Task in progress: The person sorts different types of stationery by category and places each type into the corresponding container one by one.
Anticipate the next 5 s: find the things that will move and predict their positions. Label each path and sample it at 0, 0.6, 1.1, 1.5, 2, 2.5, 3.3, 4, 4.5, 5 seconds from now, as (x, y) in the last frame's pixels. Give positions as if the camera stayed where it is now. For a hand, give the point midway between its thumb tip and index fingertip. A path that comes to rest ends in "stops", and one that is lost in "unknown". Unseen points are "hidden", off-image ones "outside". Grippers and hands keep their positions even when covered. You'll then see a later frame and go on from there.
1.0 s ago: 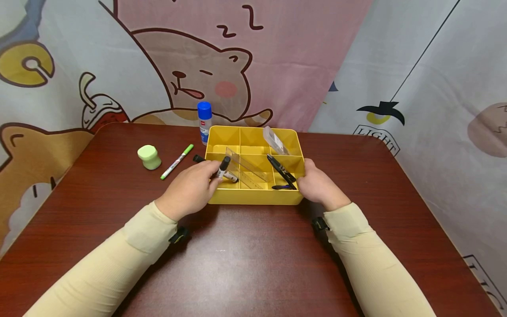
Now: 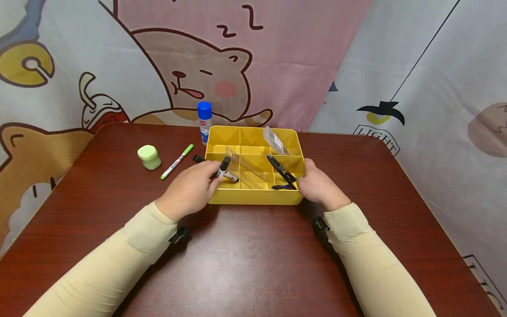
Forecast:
white marker with black cap: (223, 169) (223, 169) (223, 169) (223, 169) (224, 169) (225, 170) (235, 182) stops
left hand: (225, 178) (225, 177) (225, 177) (226, 178) (226, 178) (226, 178) (231, 180) (192, 151) (159, 147) (171, 162)

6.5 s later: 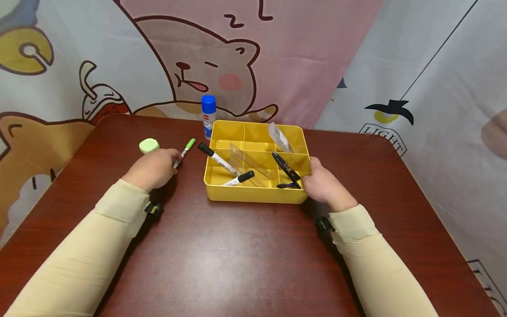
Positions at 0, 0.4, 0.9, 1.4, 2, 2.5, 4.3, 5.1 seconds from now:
green and white pen: (183, 154) (184, 159) (184, 143) (185, 137) (210, 156) (214, 169) hidden (211, 174)
left hand: (179, 164) (173, 166) (176, 157) (191, 156) (216, 173) (221, 179) unknown

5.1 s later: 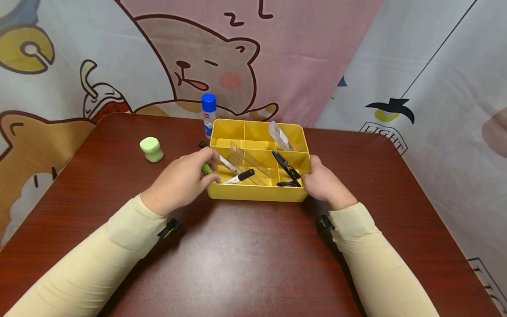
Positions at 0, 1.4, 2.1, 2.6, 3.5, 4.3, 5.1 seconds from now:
left hand: (220, 172) (224, 177) (222, 177) (218, 176) (203, 157) (197, 154) (196, 163)

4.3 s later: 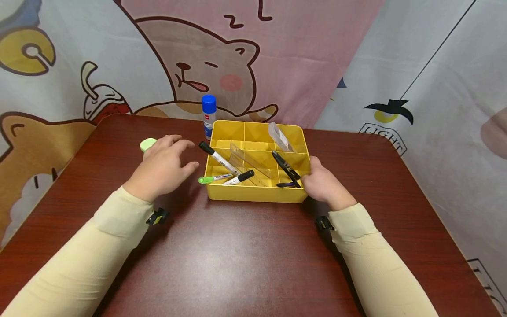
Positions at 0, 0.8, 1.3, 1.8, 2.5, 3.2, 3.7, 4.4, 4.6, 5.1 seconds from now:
left hand: (197, 155) (196, 163) (198, 172) (198, 173) (198, 174) (198, 174) (199, 175) (198, 169) (198, 169) (195, 166)

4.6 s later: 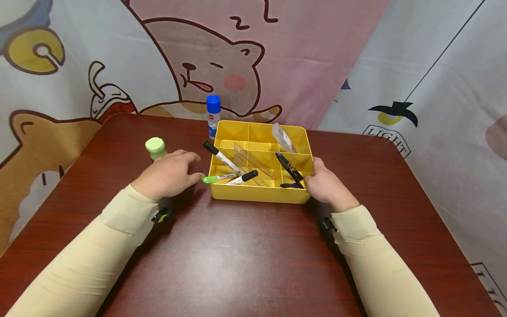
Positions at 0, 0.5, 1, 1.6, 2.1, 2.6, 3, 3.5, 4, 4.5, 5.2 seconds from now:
light green pencil sharpener: (156, 149) (156, 149) (158, 149) (160, 148) (160, 151) (161, 150) (170, 141) (181, 136) (191, 136) (199, 133) (206, 135)
left hand: (202, 169) (200, 165) (181, 149) (168, 147) (164, 146) (164, 145) (170, 135) (181, 129) (193, 132) (200, 132) (207, 133)

